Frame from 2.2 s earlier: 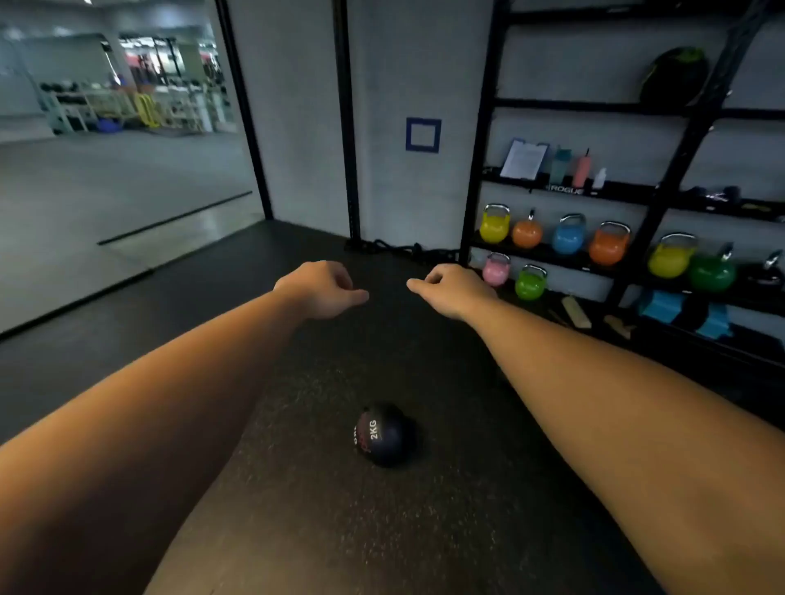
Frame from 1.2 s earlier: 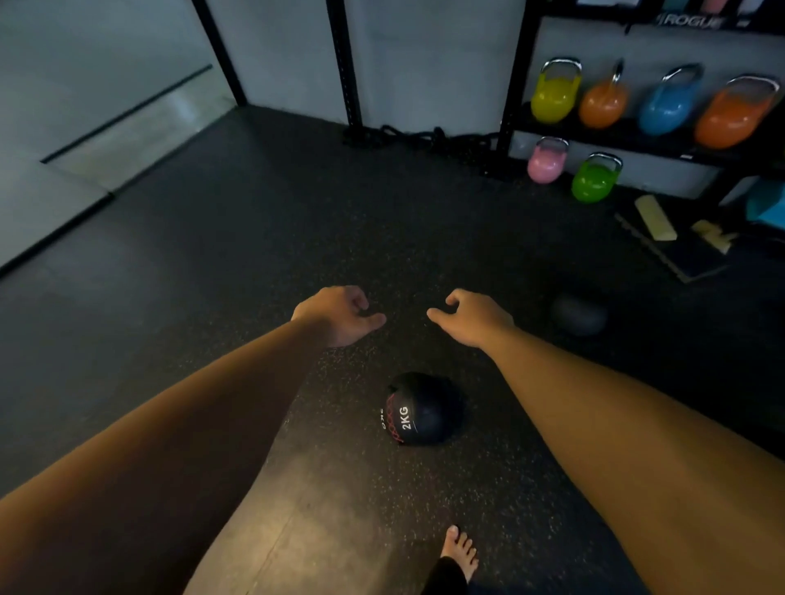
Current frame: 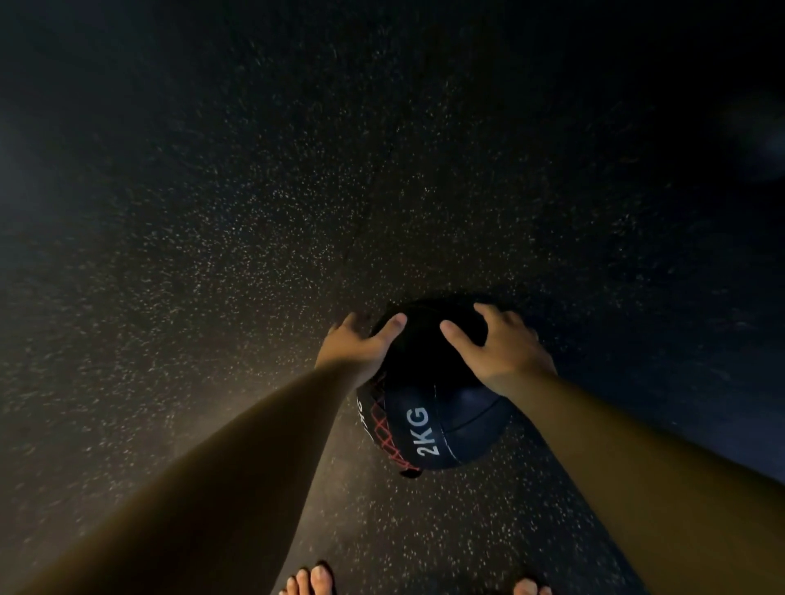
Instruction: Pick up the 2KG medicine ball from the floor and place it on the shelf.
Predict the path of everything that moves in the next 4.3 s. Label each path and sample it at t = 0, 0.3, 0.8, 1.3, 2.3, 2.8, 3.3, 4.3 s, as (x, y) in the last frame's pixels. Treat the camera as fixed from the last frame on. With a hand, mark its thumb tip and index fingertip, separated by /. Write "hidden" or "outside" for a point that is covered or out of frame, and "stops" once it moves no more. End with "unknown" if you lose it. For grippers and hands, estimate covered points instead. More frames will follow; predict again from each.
black 2KG medicine ball with red stitching: (435, 386) (435, 384) (458, 248) hidden hidden hidden hidden hidden
left hand: (410, 306)/(365, 315) (407, 317)/(393, 347) (423, 124)/(369, 168) unknown
right hand: (445, 322)/(476, 303) (441, 320)/(476, 310) (496, 145)/(544, 125) unknown

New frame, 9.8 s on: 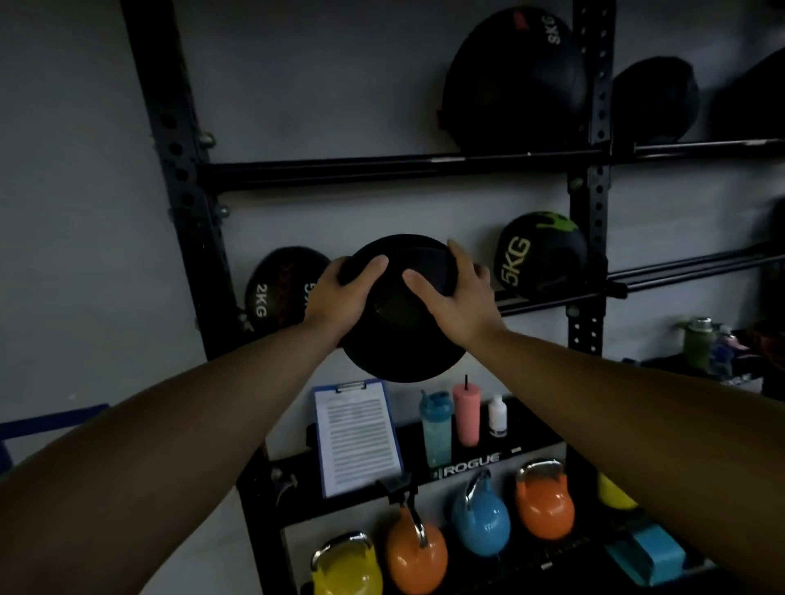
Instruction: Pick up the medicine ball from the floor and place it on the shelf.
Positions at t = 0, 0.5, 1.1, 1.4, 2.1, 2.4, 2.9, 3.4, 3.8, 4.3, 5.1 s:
small matte black medicine ball: (402, 308) (396, 284) (393, 294) stops
left hand: (386, 255)/(368, 259) (392, 256)/(367, 255) (391, 275)/(370, 265) (393, 278)/(378, 278) (540, 372)/(513, 357) (720, 411)/(654, 375) outside unknown
right hand: (409, 272)/(449, 239) (398, 261)/(410, 245) (393, 260)/(392, 254) (413, 268)/(421, 257) (637, 376)/(657, 368) outside unknown

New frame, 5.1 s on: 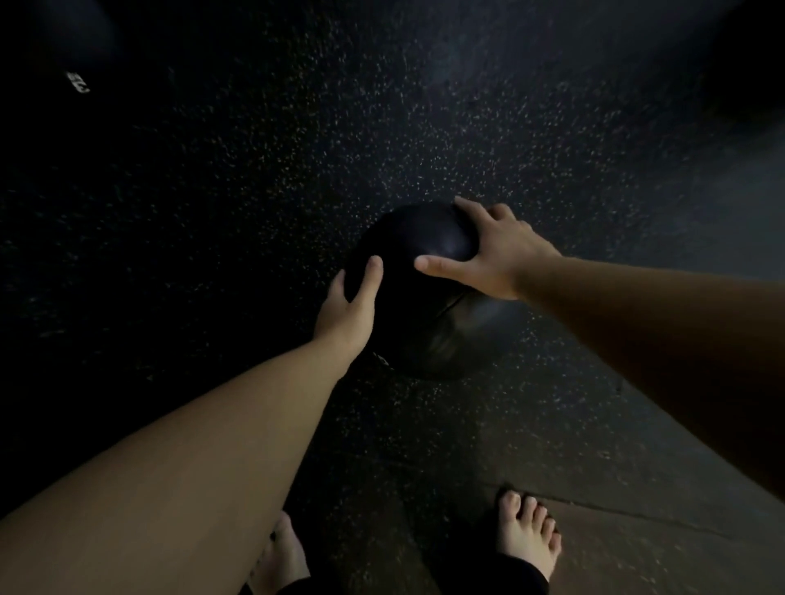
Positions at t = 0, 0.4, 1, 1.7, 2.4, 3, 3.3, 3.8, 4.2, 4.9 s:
glossy black 2KG medicine ball: (435, 291) (389, 285) hidden hidden hidden hidden hidden hidden hidden hidden
left hand: (382, 248)/(349, 266) (316, 229)/(307, 265) unknown
right hand: (413, 258)/(455, 196) (350, 248)/(402, 174) unknown

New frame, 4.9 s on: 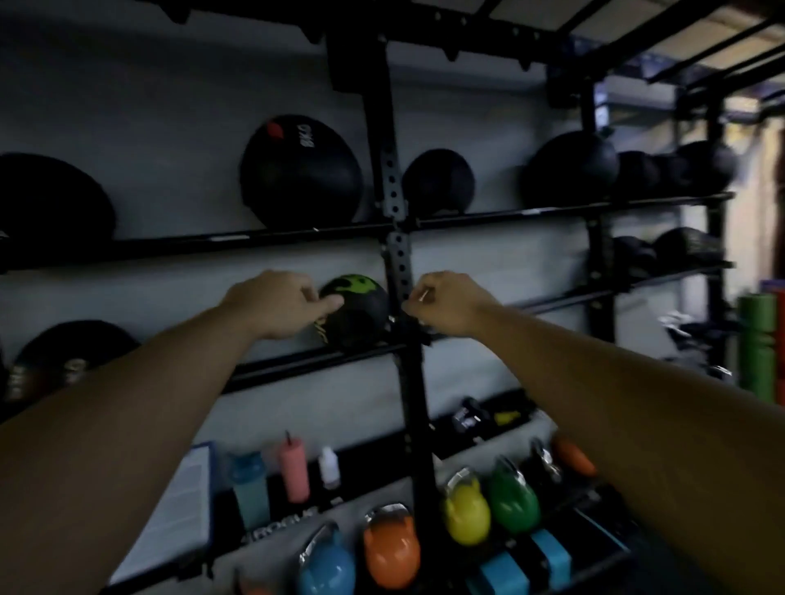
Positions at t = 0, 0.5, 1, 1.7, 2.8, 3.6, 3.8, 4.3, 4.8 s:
small black medicine ball with white mark: hidden outside outside outside outside outside outside (580, 438) (554, 309)
left hand: (344, 297)/(312, 312) (533, 515)/(473, 497) outside (784, 577)/(727, 549) outside outside (610, 584)/outside (571, 420)/(556, 424) (548, 288)/(522, 296)
right hand: (399, 305)/(413, 309) (602, 537)/(611, 524) outside outside outside outside (621, 586)/(623, 579) (582, 417)/(576, 410) (560, 289)/(548, 279)

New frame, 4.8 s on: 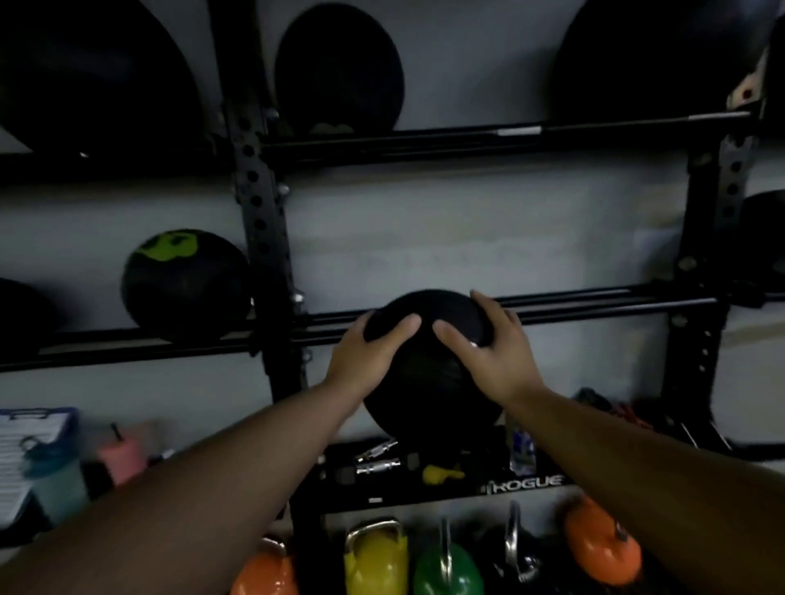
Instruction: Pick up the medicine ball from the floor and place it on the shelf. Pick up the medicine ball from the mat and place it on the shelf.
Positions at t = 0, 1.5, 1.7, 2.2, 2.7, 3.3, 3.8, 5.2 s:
small black medicine ball with white mark: (432, 367) (355, 293) (355, 293) hidden hidden hidden hidden hidden
left hand: (420, 318)/(401, 319) (402, 328)/(398, 315) (520, 369)/(510, 358) outside outside unknown
right hand: (440, 326)/(470, 290) (413, 315)/(429, 295) (555, 362)/(568, 342) outside unknown

